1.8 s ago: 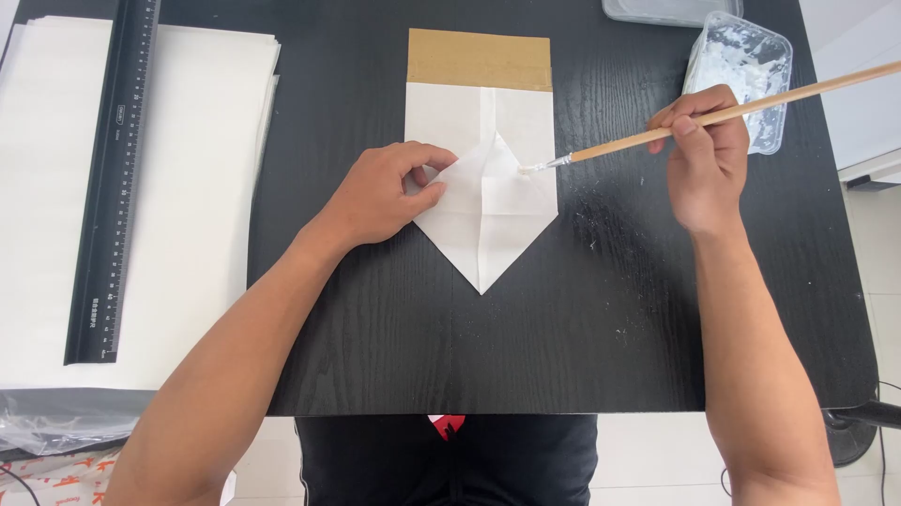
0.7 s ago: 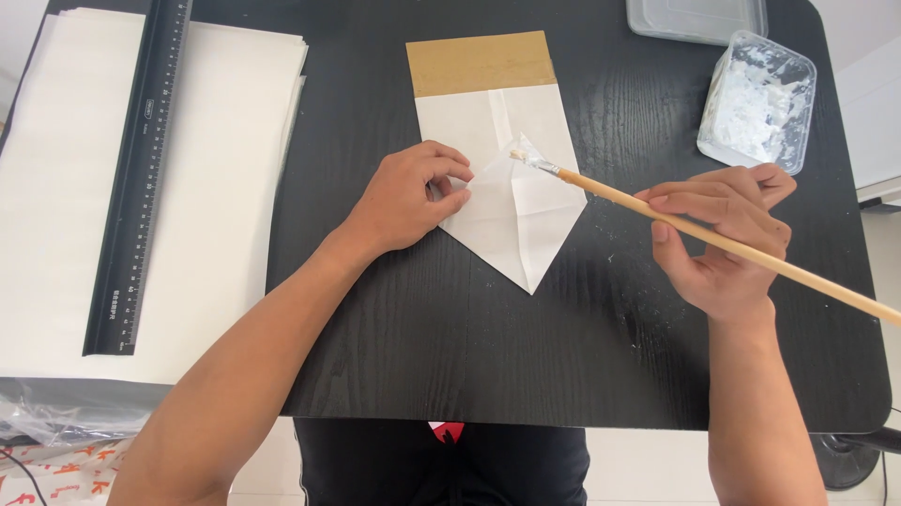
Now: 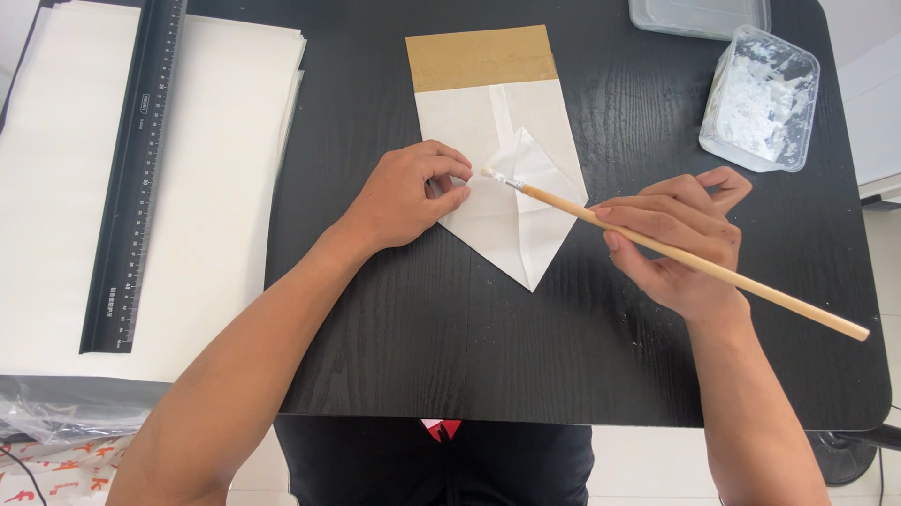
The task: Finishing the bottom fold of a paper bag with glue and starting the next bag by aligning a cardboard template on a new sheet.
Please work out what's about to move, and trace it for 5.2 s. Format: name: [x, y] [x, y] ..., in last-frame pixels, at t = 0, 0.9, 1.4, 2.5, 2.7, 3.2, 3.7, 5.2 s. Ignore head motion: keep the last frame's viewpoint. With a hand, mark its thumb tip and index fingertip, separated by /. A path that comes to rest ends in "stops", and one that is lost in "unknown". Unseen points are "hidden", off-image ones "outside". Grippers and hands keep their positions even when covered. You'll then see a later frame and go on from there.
wooden glue brush: [676, 254] [684, 252] [678, 262] [677, 260] [676, 260] [676, 260] [656, 275] [751, 154]
right hand: [608, 221]/[600, 223] [613, 218]/[605, 222] [611, 217]/[602, 231] [607, 214]/[597, 221] [613, 211]/[599, 219] [617, 209]/[604, 216] [589, 229]/[578, 237] [691, 151]/[682, 151]

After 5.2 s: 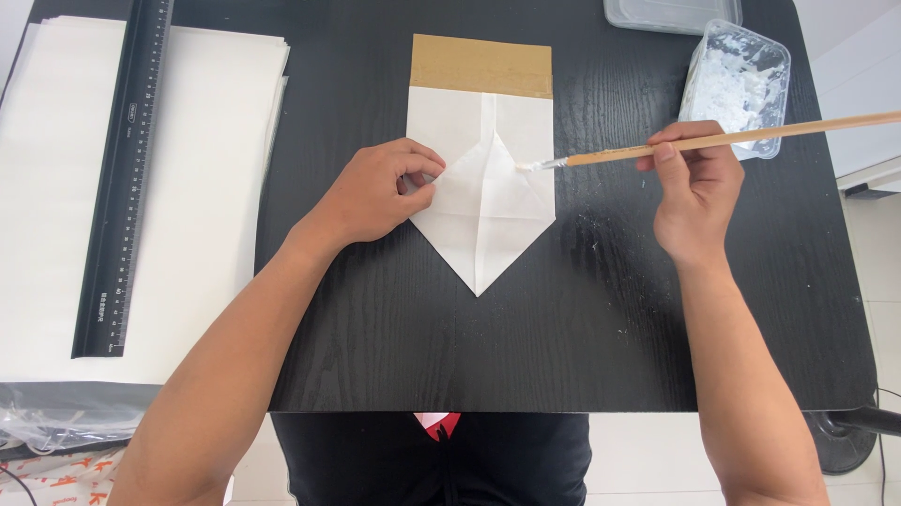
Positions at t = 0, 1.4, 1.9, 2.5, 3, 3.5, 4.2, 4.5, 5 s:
wooden glue brush: [718, 139] [774, 168] stops
left hand: [429, 188]/[443, 186] [439, 193]/[443, 179] [443, 192]/[448, 170] [446, 193]/[462, 167] [446, 200]/[466, 195] [459, 207]/[465, 219] [439, 183]/[434, 198] [464, 213]/[459, 225] [453, 200]/[446, 213]
right hand: [664, 140]/[656, 141] outside [535, 203]/[551, 134] [514, 202]/[510, 163] [513, 207]/[502, 191] [512, 218]/[497, 219] [508, 225]/[490, 229] [518, 219]/[500, 221] [515, 223]/[492, 226]

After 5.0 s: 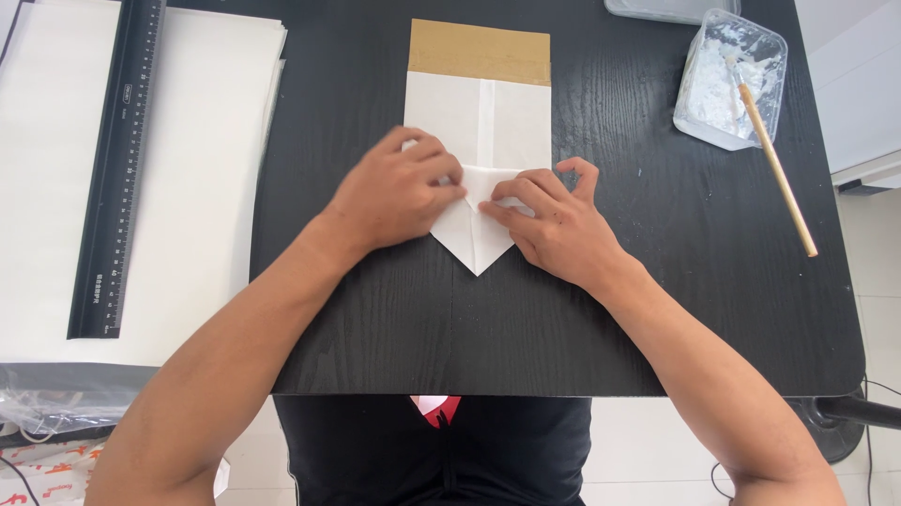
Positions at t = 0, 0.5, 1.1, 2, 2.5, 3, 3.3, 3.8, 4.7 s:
left hand: [453, 183]/[447, 197] [440, 163]/[433, 181] [469, 201]/[464, 213] [468, 206]/[466, 216] [464, 210]/[461, 219] [456, 295]/[466, 283] [448, 306]/[454, 298] [440, 277]/[448, 270] [439, 275]/[454, 264]
right hand: [515, 207]/[492, 210] [516, 208]/[491, 211] [521, 205]/[498, 205] [509, 247]/[482, 249] [504, 301]/[471, 287] [562, 277]/[518, 246] [505, 291]/[481, 274] [480, 273]/[483, 265] [518, 229]/[480, 217]

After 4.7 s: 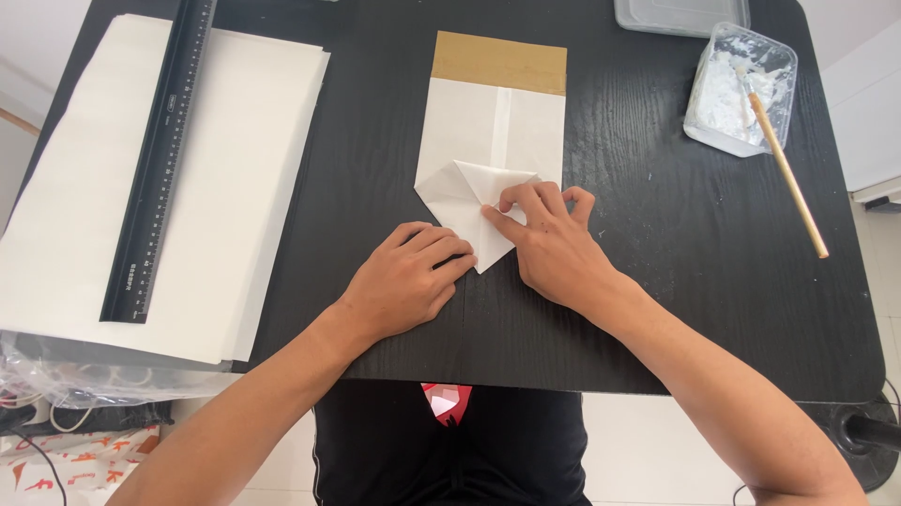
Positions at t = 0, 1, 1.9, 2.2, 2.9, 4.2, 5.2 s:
white paper bag with brown cardboard template inside: [493, 146] [492, 149] [496, 185] [497, 183] [497, 180] [497, 173] [495, 172]
left hand: [453, 274]/[468, 264] [444, 261]/[457, 245] [473, 289]/[464, 284] [466, 284]/[454, 285] [464, 277]/[455, 278] [469, 272]/[454, 272] [463, 269]/[456, 267]
right hand: [530, 231]/[494, 220] [481, 274]/[488, 266] [515, 314]/[511, 288] [537, 300]/[533, 286] [538, 283]/[536, 279] [541, 273]/[544, 273] [511, 244]/[511, 242]

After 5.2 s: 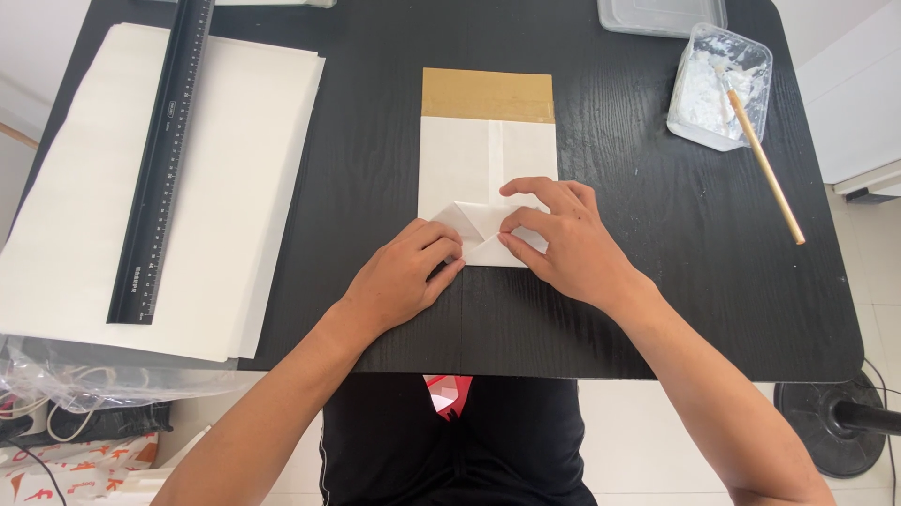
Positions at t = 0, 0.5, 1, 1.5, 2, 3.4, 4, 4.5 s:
white paper bag with brown cardboard template inside: [489, 169] [487, 167] [486, 166] [495, 151] stops
left hand: [460, 263]/[453, 261] [469, 274]/[478, 255] [478, 281]/[480, 238] [494, 255]/[494, 208] [477, 225]/[493, 204] [471, 240]/[456, 238] [480, 237]/[467, 229] [495, 233]/[480, 236]
right hand: [505, 238]/[505, 236] [500, 226]/[504, 227] [499, 221]/[504, 201] [509, 205]/[517, 176] [508, 286]/[496, 245] [542, 238]/[544, 238] [542, 233]/[544, 232] [538, 240]/[540, 237]

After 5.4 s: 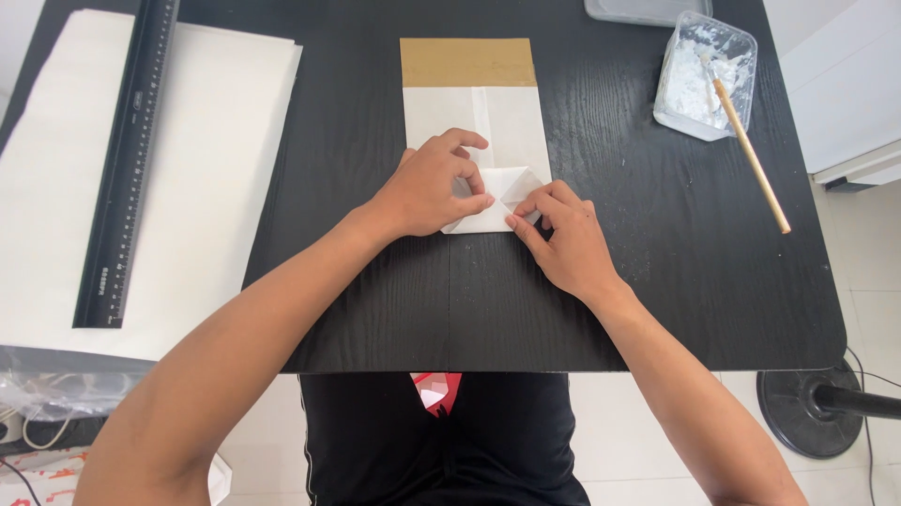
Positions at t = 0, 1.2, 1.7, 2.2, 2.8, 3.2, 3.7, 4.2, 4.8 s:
left hand: [488, 199]/[477, 199] [457, 231]/[444, 232] [466, 235]/[475, 220] [481, 246]/[489, 200] [472, 214]/[490, 189] [461, 206]/[489, 192] [454, 199]/[486, 193] stops
right hand: [509, 222]/[516, 223] [513, 213]/[517, 214] [513, 208]/[518, 211] [518, 207]/[521, 208] [487, 279]/[486, 233] [501, 269]/[528, 224] [502, 272]/[531, 226] [463, 287]/[471, 234] [449, 287]/[459, 231]

